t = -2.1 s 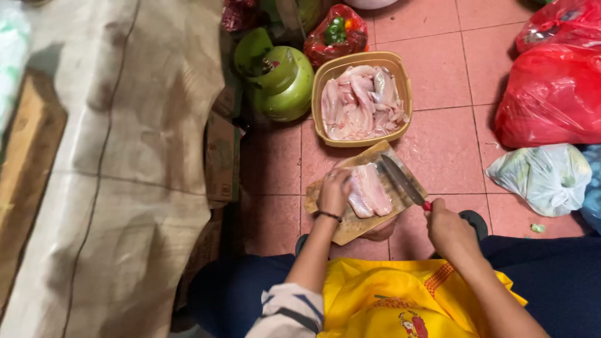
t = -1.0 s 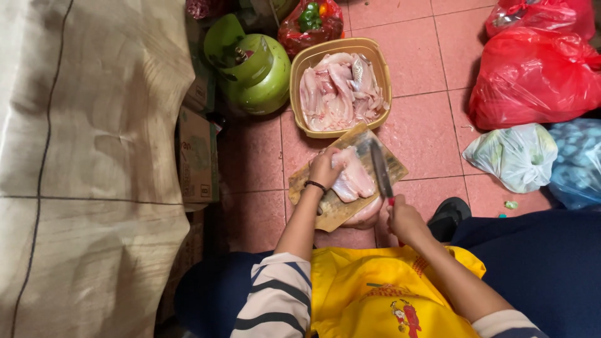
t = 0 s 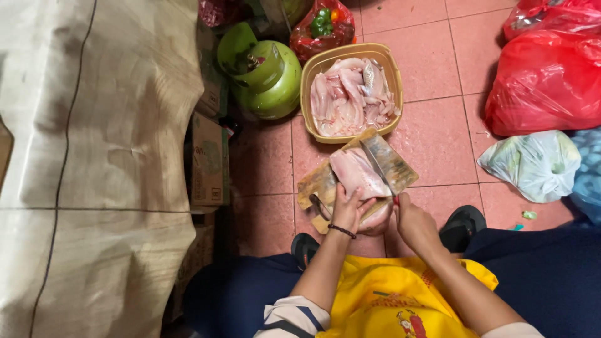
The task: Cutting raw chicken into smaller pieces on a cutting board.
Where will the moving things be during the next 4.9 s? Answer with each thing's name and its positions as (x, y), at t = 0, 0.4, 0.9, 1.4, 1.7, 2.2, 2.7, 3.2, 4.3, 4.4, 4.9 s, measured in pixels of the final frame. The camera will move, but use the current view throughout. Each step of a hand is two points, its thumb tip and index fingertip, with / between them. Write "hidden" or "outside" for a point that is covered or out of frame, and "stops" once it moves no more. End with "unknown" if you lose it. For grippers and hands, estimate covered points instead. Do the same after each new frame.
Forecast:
red-handled kitchen knife: (382, 176) (389, 179) (377, 182) (362, 183) (361, 181) (363, 178) (384, 176) (381, 190) (357, 177) (359, 179) (365, 168)
left hand: (358, 188)/(347, 178) (351, 191)/(344, 178) (361, 191)/(344, 165) (361, 191)/(347, 169) (361, 191)/(345, 167) (362, 189)/(350, 164) (368, 191)/(352, 167) (366, 193)/(351, 169) (361, 192)/(349, 166) stops
right hand: (396, 209)/(401, 208) (400, 210)/(406, 211) (391, 209)/(393, 206) (387, 219)/(385, 202) (389, 216)/(384, 201) (388, 216)/(387, 200) (398, 208)/(396, 196) (399, 224)/(401, 222) (380, 212)/(378, 200) (382, 217)/(382, 205) (379, 191)/(387, 195)

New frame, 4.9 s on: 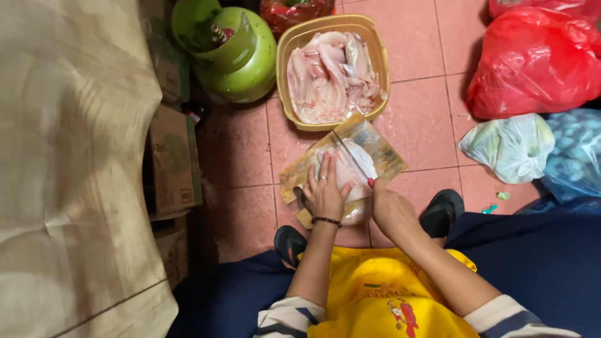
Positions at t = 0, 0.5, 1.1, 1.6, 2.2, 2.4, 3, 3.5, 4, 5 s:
red-handled kitchen knife: (356, 161) (352, 171) (346, 160) (356, 163) (352, 177) (348, 168) (349, 172) (355, 179) stops
left hand: (352, 185)/(334, 157) (351, 184)/(334, 158) (352, 184)/(336, 156) (358, 196)/(341, 159) stops
right hand: (371, 188)/(379, 190) (384, 205)/(378, 198) (371, 188)/(371, 186) (376, 190)/(381, 191) (378, 215)/(374, 204) (374, 196)/(371, 187) (371, 197)/(371, 193) (383, 219)/(380, 203) (380, 224)/(380, 209) (375, 220)/(382, 207)

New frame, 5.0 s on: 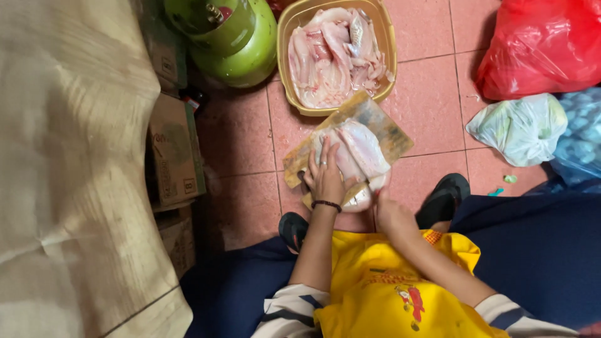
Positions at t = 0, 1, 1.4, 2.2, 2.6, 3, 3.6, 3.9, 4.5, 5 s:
red-handled kitchen knife: (360, 169) (358, 161) (353, 160) (348, 147) (363, 171) (361, 179) (365, 177) (359, 167) (386, 204) (386, 210)
wooden cutting board: (347, 150) (347, 150) (347, 150) (347, 150) (347, 150) (345, 161) (347, 161) (346, 159) (342, 162) (342, 162)
raw chicken slab with pale skin: (357, 153) (356, 154) (354, 154) (352, 148) (354, 149) (364, 156) (364, 156) (364, 156) (373, 164) (374, 174)
left hand: (358, 181)/(338, 146) (357, 182)/(337, 147) (354, 181)/(335, 146) (353, 182)/(333, 144) (356, 185)/(334, 147) (317, 148)/(302, 145) (321, 152)/(303, 146) (320, 151)/(302, 146) (362, 165)/(370, 132) (367, 166)/(367, 156)
right hand: (378, 207)/(385, 194) (376, 190)/(378, 191) (374, 171)/(374, 188) (363, 176)/(368, 173) (378, 202)/(384, 197) (374, 208)/(379, 205) (383, 206)/(390, 196) (377, 198)/(381, 195) (418, 241)/(419, 234) (416, 244)/(417, 241)

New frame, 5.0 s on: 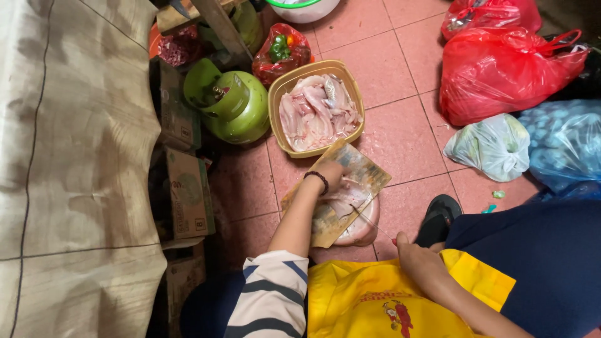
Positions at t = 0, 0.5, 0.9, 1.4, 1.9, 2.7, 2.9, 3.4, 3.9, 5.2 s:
red-handled kitchen knife: (370, 223) (373, 221) (389, 206) (356, 199) (349, 199) (359, 175) (363, 181) (366, 184) (366, 184) (337, 187)
raw chicken slab with pale skin: (351, 192) (365, 187) (327, 185) (329, 191) (322, 198) (296, 206) stops
pink raw chicken strip: (338, 206) (338, 206) (338, 206) (338, 206) (338, 206) (338, 206) (318, 189) (327, 183) (329, 176) (313, 174)
left hand: (345, 186)/(345, 178) (364, 177)/(362, 180) (326, 188)/(320, 182) (321, 195)/(315, 186) (318, 200)/(313, 197) (311, 192)/(304, 184) (332, 190)/(338, 178) (336, 178)/(328, 156) (347, 193)/(336, 176) (332, 189)/(326, 183)
right hand: (401, 250)/(404, 249) (397, 243)/(400, 241) (411, 234)/(415, 227) (367, 227)/(374, 227) (360, 224)/(367, 226) (371, 200)/(380, 199) (379, 210)/(383, 208) (378, 215)/(387, 213) (378, 216)/(386, 215) (354, 203)/(358, 214)

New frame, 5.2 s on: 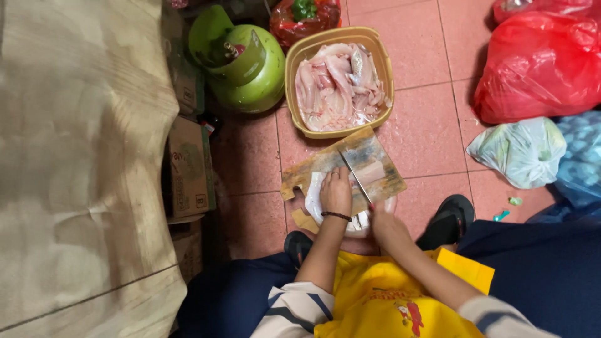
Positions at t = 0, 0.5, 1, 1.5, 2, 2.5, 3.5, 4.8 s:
red-handled kitchen knife: (359, 182) (374, 204) (390, 201) (368, 186) (379, 182) (371, 190) (367, 185) (375, 182)
pink raw chicken strip: (353, 177) (333, 198) (368, 184) (367, 186) (362, 178) (371, 179) (356, 158) (352, 174)
left hand: (352, 184)/(347, 176) (340, 188)/(335, 180) (351, 174)/(361, 149) (361, 181)/(344, 156) (347, 189)/(349, 175) (359, 180)/(351, 163) stops
right hand: (377, 203)/(376, 213) (395, 238)/(404, 231) (403, 230)/(406, 229) (380, 219)/(386, 219) (390, 215)/(396, 213) (384, 219)/(388, 217) (386, 218)/(386, 213) (388, 211)/(393, 213)

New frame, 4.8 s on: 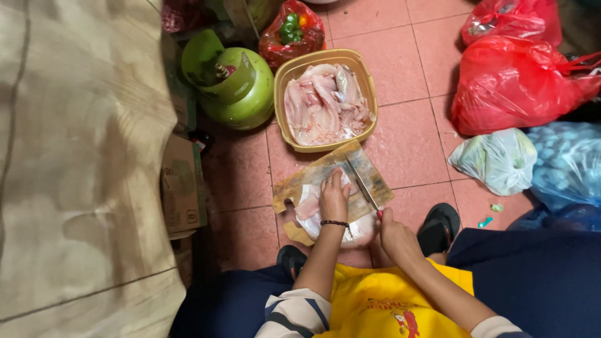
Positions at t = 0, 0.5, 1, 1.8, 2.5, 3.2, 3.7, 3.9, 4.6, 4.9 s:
red-handled kitchen knife: (366, 192) (353, 186) (349, 181) (369, 203) (362, 187) (354, 182) (354, 183) (362, 194) (358, 190) (363, 194)
right hand: (380, 219)/(385, 222) (370, 210)/(371, 212) (364, 202)/(367, 205) (387, 235)/(391, 231) (377, 212)/(382, 216) (374, 207)/(373, 209) (371, 209)/(372, 208) (380, 230)/(381, 223) (374, 214)/(376, 218) (382, 225)/(384, 221)

